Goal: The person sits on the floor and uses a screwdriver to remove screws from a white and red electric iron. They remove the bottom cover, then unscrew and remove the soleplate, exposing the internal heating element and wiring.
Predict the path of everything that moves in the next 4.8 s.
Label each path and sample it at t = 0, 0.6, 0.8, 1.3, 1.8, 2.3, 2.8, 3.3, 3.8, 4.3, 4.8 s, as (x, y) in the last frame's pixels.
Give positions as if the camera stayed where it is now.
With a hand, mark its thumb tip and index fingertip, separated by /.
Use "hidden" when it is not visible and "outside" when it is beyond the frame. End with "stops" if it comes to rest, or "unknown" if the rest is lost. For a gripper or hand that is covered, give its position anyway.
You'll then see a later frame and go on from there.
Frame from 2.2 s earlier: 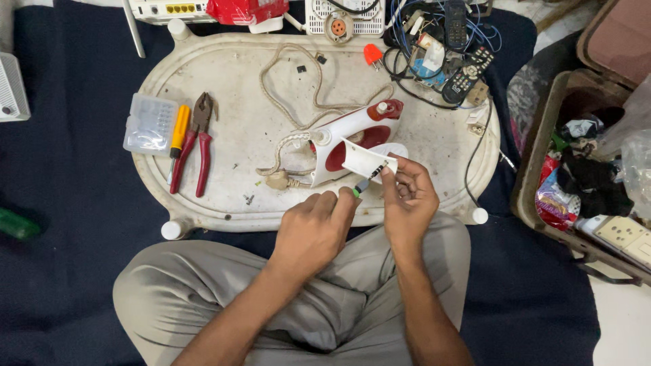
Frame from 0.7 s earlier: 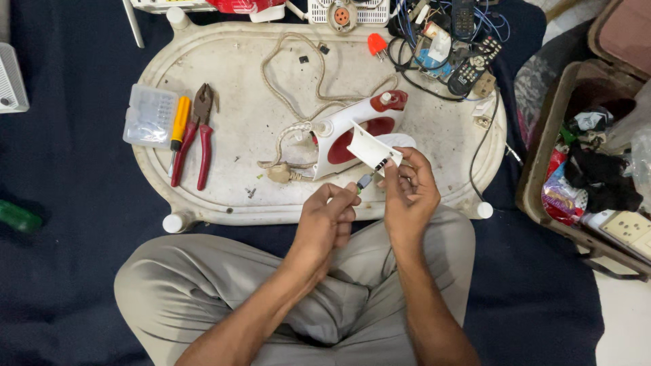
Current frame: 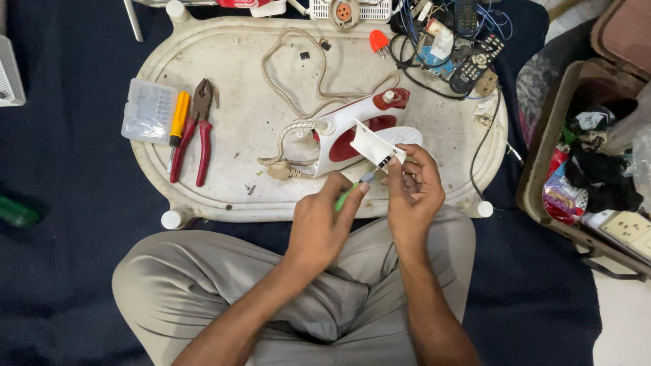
white plastic iron cover: (382, 143) (379, 146) (373, 153) (377, 151) (386, 149) (386, 150) (382, 143) (384, 146) (382, 143) (377, 151) (382, 149)
left hand: (362, 189)/(348, 195) (363, 194)/(346, 185) (359, 194)/(348, 176) (348, 205)/(352, 181) (349, 189)/(337, 194) (348, 186)/(340, 195) (360, 202)/(341, 200) (357, 198)/(339, 196) (349, 189)/(341, 204) (343, 189)/(340, 165) (359, 196)/(342, 195)
right hand: (393, 161)/(402, 146) (386, 165)/(395, 149) (386, 166)/(400, 148) (387, 165)/(397, 151) (386, 167)/(393, 153) (386, 167)/(394, 152) (389, 165)/(395, 149) (387, 165)/(391, 150) (383, 166)/(386, 151) (386, 165)/(401, 143) (386, 167)/(391, 149)

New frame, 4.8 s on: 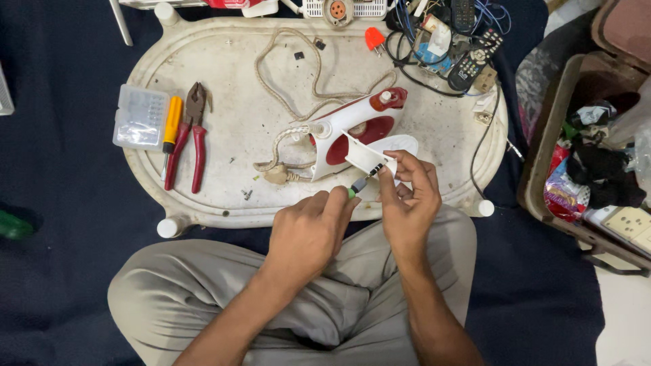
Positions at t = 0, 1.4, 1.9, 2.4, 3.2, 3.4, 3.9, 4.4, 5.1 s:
green-handled precision screwdriver: (358, 186) (367, 188) (358, 188) (359, 184) (360, 196) (353, 189) (288, 168) (209, 166) (225, 165)
white plastic iron cover: (378, 154) (388, 150) (386, 156) (388, 153) (390, 141) (399, 136) (340, 118) (208, 123) (229, 140)
left hand: (356, 204)/(338, 204) (347, 220)/(350, 197) (356, 203)/(340, 200) (347, 194)/(341, 203) (352, 207)/(346, 197) (351, 202)/(344, 193) (317, 181)/(311, 163) (219, 158)/(226, 156) (244, 171)/(250, 164)
right hand: (383, 172)/(387, 153) (389, 170)/(395, 153) (383, 172)/(387, 156) (384, 173)/(391, 158) (414, 163)/(424, 153) (421, 166)/(435, 156) (356, 160)/(370, 145) (231, 152)/(234, 138) (256, 189)/(239, 171)

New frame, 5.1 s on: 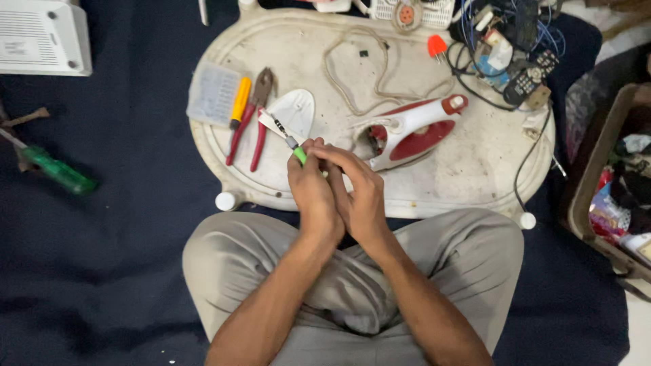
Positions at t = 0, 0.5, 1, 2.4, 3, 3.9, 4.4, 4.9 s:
green-handled precision screwdriver: (294, 146) (418, 177) (424, 175) (468, 170) (444, 177) (426, 177) (399, 185) (414, 193)
white and red electric iron: (411, 132) (411, 132) (427, 126) (432, 106) (426, 107) (389, 108) (413, 104) (392, 111)
left hand: (311, 154)/(316, 148) (420, 194)/(414, 173) (404, 166)/(398, 140) (391, 142)/(369, 123) (388, 140)/(368, 126) (410, 153)/(380, 124) (388, 153)/(379, 123) (369, 148)/(375, 125)
right hand: (330, 171)/(320, 151) (428, 161)/(414, 161) (431, 156)/(420, 147) (450, 156)/(450, 151) (448, 155)/(442, 157) (405, 167)/(408, 151) (402, 183)/(404, 158) (403, 180)/(413, 157)

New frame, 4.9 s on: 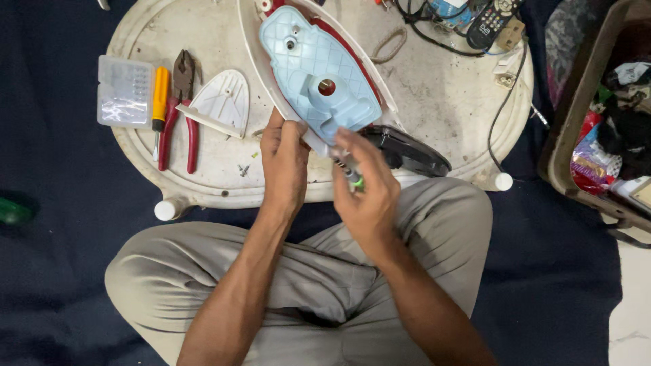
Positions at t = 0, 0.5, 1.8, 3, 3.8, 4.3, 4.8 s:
green-handled precision screwdriver: (352, 177) (397, 164) (405, 157) (390, 150) (386, 154) (369, 156) (358, 154)
white and red electric iron: (315, 73) (321, 76) (347, 95) (348, 89) (311, 91) (305, 91) (326, 90)
left hand: (300, 123)/(304, 92) (303, 121)/(308, 94) (327, 163)/(311, 104) (320, 132)/(308, 98) (261, 100)/(286, 79) (252, 96)/(287, 74) (276, 113)/(307, 97)
right hand: (340, 161)/(344, 133) (383, 138)/(381, 122) (367, 134)/(385, 106) (332, 130)/(389, 91) (358, 134)/(383, 113) (314, 160)/(380, 106) (309, 162)/(346, 113)

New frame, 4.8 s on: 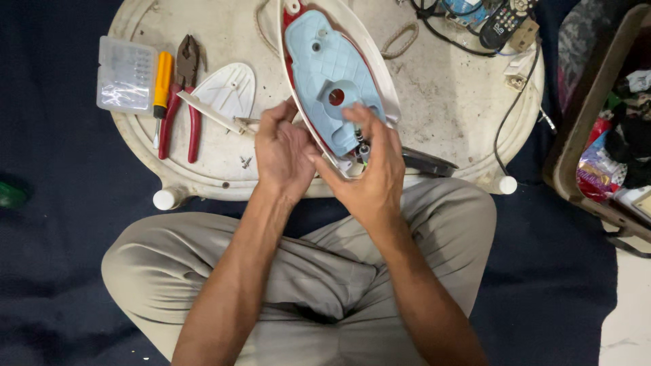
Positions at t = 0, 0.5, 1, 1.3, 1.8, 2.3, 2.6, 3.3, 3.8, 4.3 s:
green-handled precision screwdriver: (364, 150) (352, 160) (359, 152) (344, 147) (420, 144) (402, 150) (408, 118) (403, 120) (394, 128) (377, 145)
white and red electric iron: (334, 83) (337, 90) (334, 91) (329, 93) (314, 91) (312, 88) (306, 82) (303, 69) stops
left hand: (280, 106)/(313, 90) (278, 97)/(333, 96) (310, 108)/(333, 118) (301, 103)/(329, 107) (281, 89)/(308, 84) (273, 79)/(301, 86) (301, 88)/(244, 75) (340, 127)/(332, 107) (339, 126)/(330, 109) (342, 129)/(334, 112)
right hand: (314, 157)/(354, 108) (311, 158)/(334, 116) (324, 144)/(334, 118) (322, 157)/(329, 126) (383, 120)/(396, 100) (369, 133)/(380, 120) (376, 108)/(391, 90) (373, 101)/(381, 92) (376, 109)/(379, 97) (363, 136)/(368, 109)

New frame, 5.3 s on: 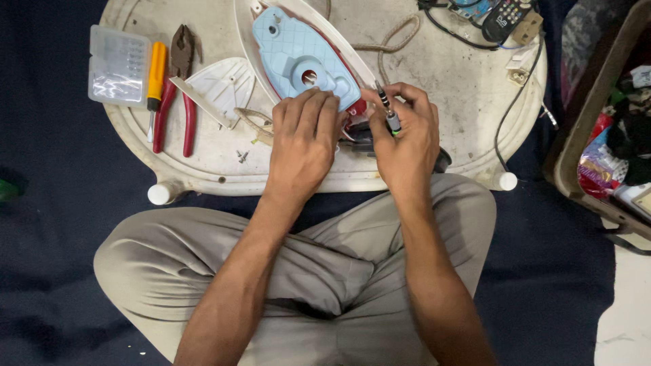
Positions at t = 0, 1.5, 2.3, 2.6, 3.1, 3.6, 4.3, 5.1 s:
green-handled precision screwdriver: (393, 121) (386, 133) (385, 145) (347, 144) (346, 145) (346, 155) (366, 133) (378, 154)
white and red electric iron: (303, 63) (295, 93) (296, 99) (301, 103) (307, 103) (316, 96) (332, 85) (360, 93)
left hand: (345, 118)/(335, 95) (296, 94)/(269, 59) (306, 106)/(295, 51) (314, 114)/(309, 62) (321, 110)/(308, 65) (321, 110)/(309, 73) (331, 98)/(311, 80) (340, 125)/(322, 105)
right hand: (371, 115)/(368, 91) (378, 131)/(363, 104) (366, 128)/(365, 107) (329, 124)/(344, 92) (345, 116)/(349, 89) (352, 117)/(348, 96) (364, 110)/(378, 86) (350, 116)/(388, 83)

